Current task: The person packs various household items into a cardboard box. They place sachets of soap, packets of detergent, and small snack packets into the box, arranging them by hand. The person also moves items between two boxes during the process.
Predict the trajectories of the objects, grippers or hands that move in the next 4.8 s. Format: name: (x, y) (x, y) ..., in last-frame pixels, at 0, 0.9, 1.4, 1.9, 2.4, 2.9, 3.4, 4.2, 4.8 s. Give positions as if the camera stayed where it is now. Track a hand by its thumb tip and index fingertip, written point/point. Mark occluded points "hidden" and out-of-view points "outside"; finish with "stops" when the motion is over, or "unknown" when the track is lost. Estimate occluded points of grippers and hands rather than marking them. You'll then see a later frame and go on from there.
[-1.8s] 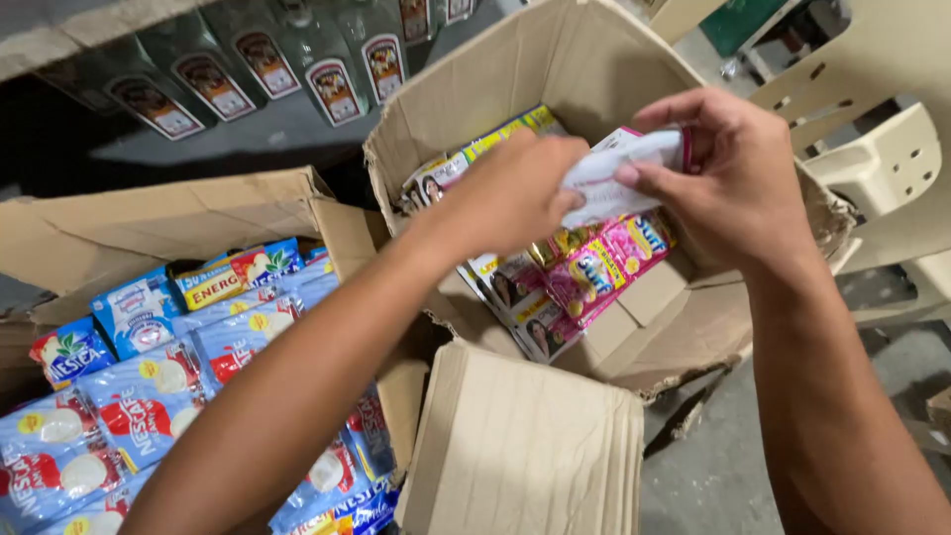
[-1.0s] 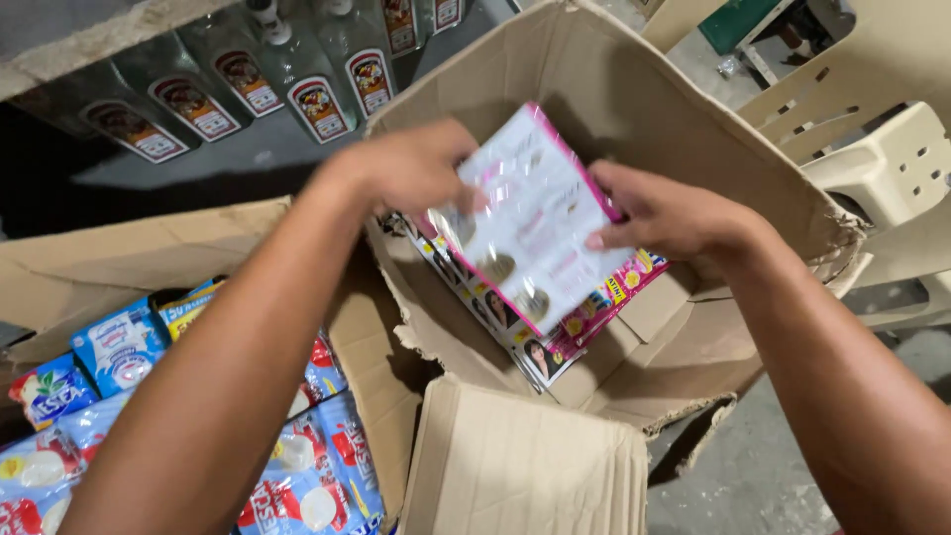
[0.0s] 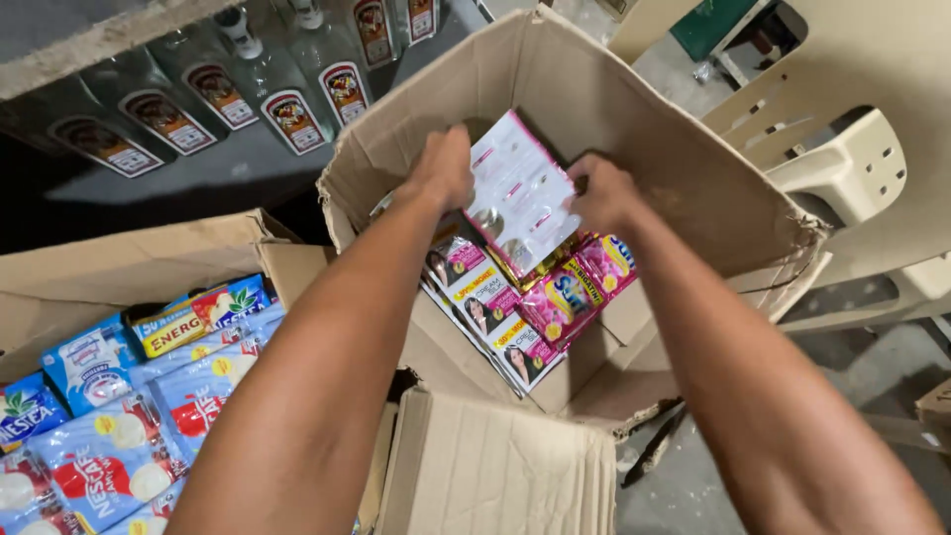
white and pink Dove sachet bundle: (519, 192) (488, 218) stops
Cream Silk conditioner sachet strips: (473, 290) (456, 298) (454, 301) (451, 312) (454, 308) (453, 302) (448, 308) (438, 306) (451, 297)
left hand: (459, 178)/(462, 150) (446, 237)/(426, 210) (437, 238)/(421, 223) (450, 223)/(399, 197) (435, 243)/(425, 226) (416, 216)/(390, 194) (431, 241)/(423, 217) (418, 170)/(411, 138) (411, 196)/(414, 177)
right hand: (567, 201)/(573, 177) (464, 300)/(482, 304) (467, 305)/(483, 289) (465, 309)/(492, 271) (493, 305)/(483, 263) (506, 319)/(478, 272) (516, 347)/(509, 328) (495, 302)/(512, 301) (486, 313)/(494, 308)

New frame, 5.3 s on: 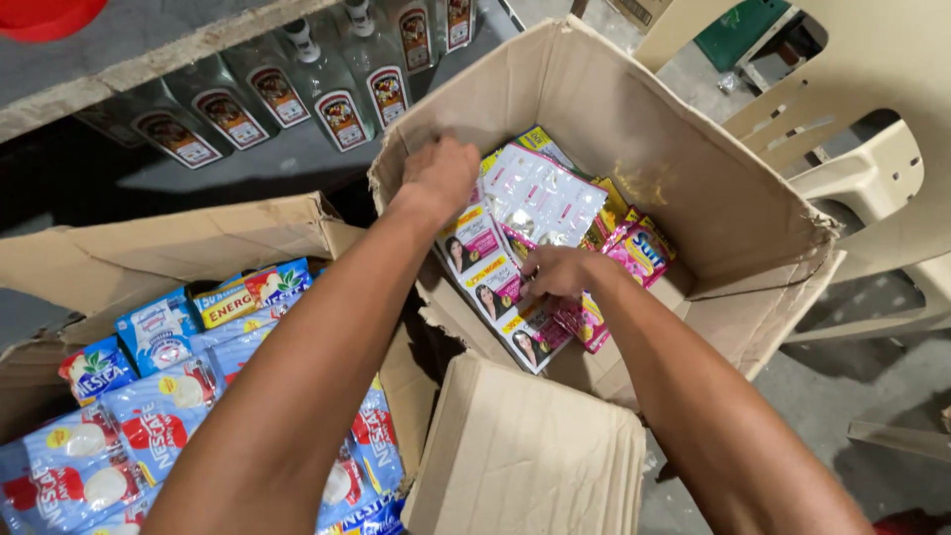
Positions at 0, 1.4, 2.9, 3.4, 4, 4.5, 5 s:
Cream Silk conditioner sachet strips: (492, 276) (540, 246) (537, 215) (543, 133) (497, 264) (496, 275) (513, 286)
pink Surf detergent packets: (620, 267) (620, 267) (620, 267) (620, 267) (620, 267) (620, 267) (599, 276)
left hand: (463, 159)/(455, 154) (544, 207)/(526, 222) (565, 141)/(549, 137) (563, 49)/(546, 3) (457, 137)/(462, 131) (461, 185)/(453, 169) (497, 252)/(466, 205)
right hand: (525, 295)/(531, 292) (575, 232)/(569, 208) (563, 213)/(573, 189) (533, 234)/(517, 182) (516, 272)/(512, 239) (570, 264)/(564, 258) (595, 328)/(583, 307)

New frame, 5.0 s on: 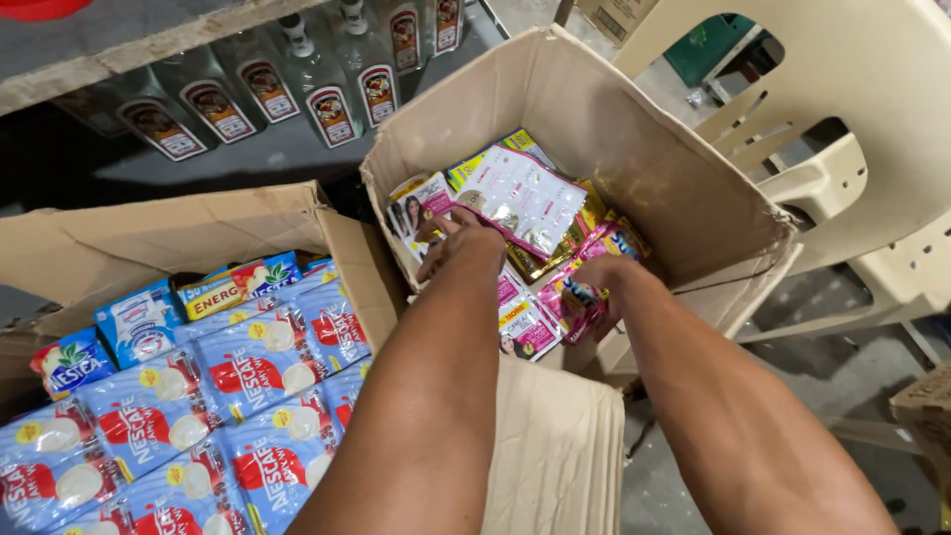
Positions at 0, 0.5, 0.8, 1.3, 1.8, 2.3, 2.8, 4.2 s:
white and pink Dove sachet bundle: (522, 199) (522, 199) (522, 199) (525, 184) (536, 192) (512, 185) (485, 186) (647, 299)
Cream Silk conditioner sachet strips: (502, 290) (503, 269) (503, 267) (501, 282) (495, 276) (483, 302) stops
left hand: (487, 256)/(456, 209) (501, 281)/(465, 209) (476, 209)/(463, 176) (507, 289)/(460, 195) (504, 233)/(424, 178) (495, 230)/(468, 175) (475, 216)/(478, 208) (581, 285)/(586, 284)
right hand: (582, 332)/(571, 311) (583, 269)/(632, 255) (581, 239)/(614, 224) (546, 215)/(545, 221) (559, 222)/(558, 219) (549, 215)/(550, 201) (545, 205)/(541, 197) (681, 274)/(676, 269)

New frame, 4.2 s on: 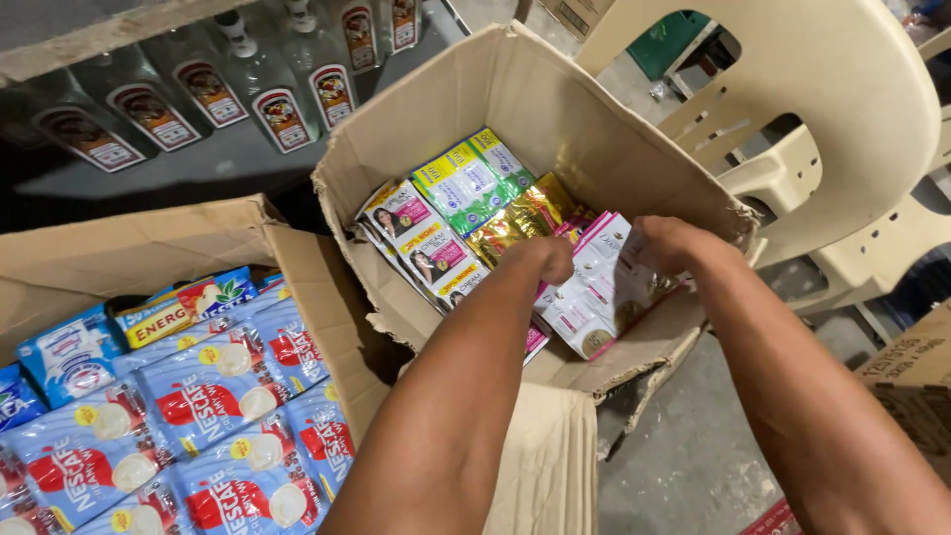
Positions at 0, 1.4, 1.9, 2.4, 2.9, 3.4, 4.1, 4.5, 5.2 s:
white and pink Dove sachet bundle: (606, 285) (491, 220) (479, 241) (465, 219) (454, 219) (468, 214) (566, 243) (592, 246) (587, 261)
pink Surf detergent packets: (572, 230) (572, 230) (535, 284) (576, 327) (600, 321) stops
gold foil sachet strip: (520, 223) (520, 223) (520, 223) (520, 223) (527, 231) (541, 222) (701, 224) (701, 245) (697, 255)
left hand: (549, 274)/(553, 273) (462, 200)/(473, 177) (474, 224)/(465, 208) (459, 198)/(455, 179) (435, 206)/(445, 180) (442, 201)/(454, 170) (540, 229)/(545, 193) (575, 305)/(574, 242) (550, 250)/(539, 208)
right hand: (644, 259)/(639, 255) (580, 252)/(556, 242) (553, 293)/(524, 274) (549, 268)/(550, 255) (523, 231)/(532, 240) (531, 219)/(536, 221) (670, 198)/(668, 207) (663, 217)/(657, 226) (658, 234)/(636, 218)

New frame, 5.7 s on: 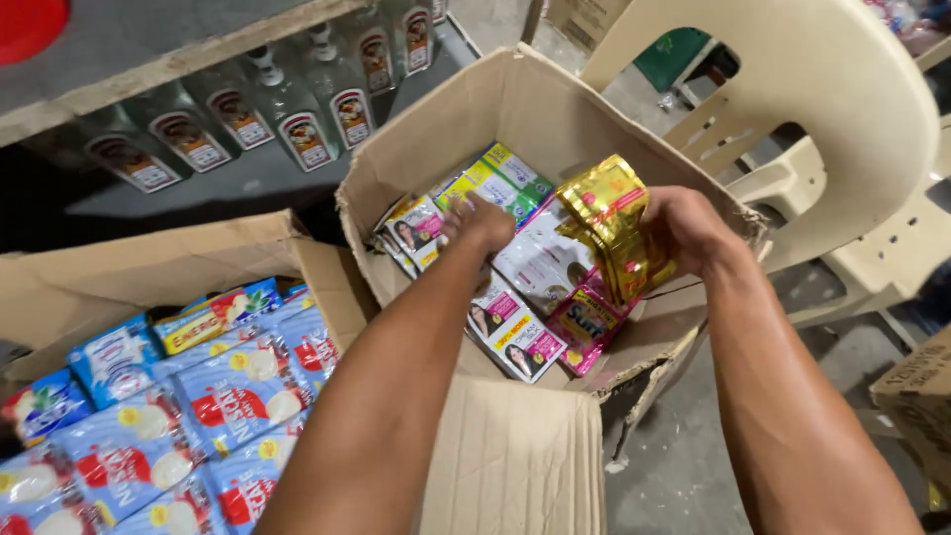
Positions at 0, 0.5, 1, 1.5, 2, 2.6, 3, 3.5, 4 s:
Cream Silk conditioner sachet strips: (478, 297) (478, 297) (478, 297) (461, 269) (457, 271) (453, 266) (463, 278) stops
gold foil sachet strip: (620, 226) (620, 208) (607, 223) (609, 234) (608, 261) (615, 256) (609, 261) (558, 238) (457, 241)
left hand: (504, 219)/(462, 191) (509, 282)/(507, 222) (495, 352)/(570, 282) (511, 387)/(578, 372) (556, 389)/(596, 365) (562, 347)/(558, 346) (488, 303)/(494, 251) (496, 223)/(490, 226) (445, 173)/(442, 163)
right hand: (646, 222)/(625, 211) (618, 167)/(624, 200) (606, 191)/(615, 222) (607, 197)/(604, 223) (602, 221)/(603, 244) (609, 219)/(606, 242) (609, 217)/(606, 243) (587, 192)/(563, 208) (500, 201)/(483, 203)

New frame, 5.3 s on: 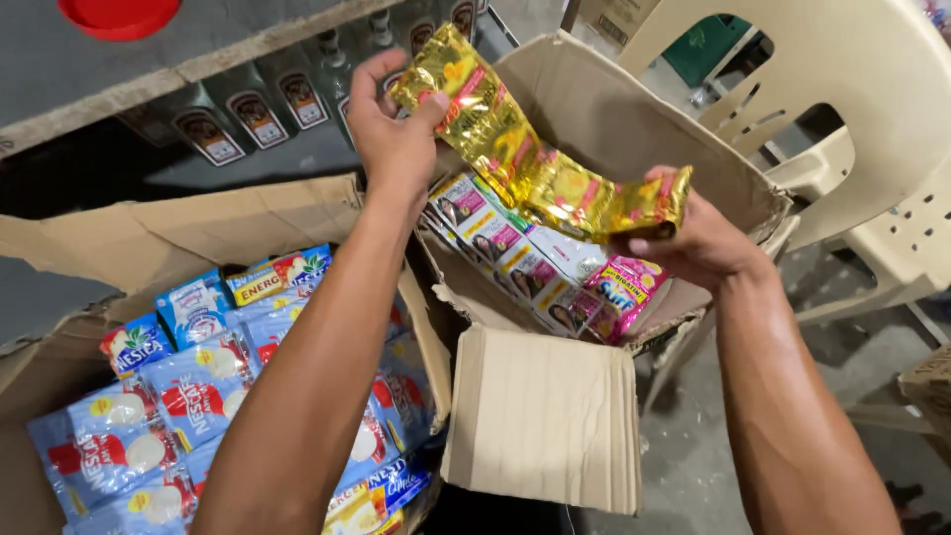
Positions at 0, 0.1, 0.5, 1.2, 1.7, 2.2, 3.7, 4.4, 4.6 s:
gold foil sachet strip: (542, 178) (548, 196) (576, 188) (610, 199) (601, 196) (609, 190) (357, 416) hidden hidden
left hand: (444, 100)/(412, 66) (449, 106)/(404, 50) (510, 89)/(493, 47) (540, 128)/(547, 98) (562, 188)/(566, 174) (571, 208)/(587, 174) outside outside outside
right hand: (637, 248)/(640, 186) (664, 264)/(660, 195) (658, 243)/(665, 223) (678, 263)/(677, 246) (652, 276)/(634, 259) (647, 282)/(640, 252) outside/(17, 463) outside outside

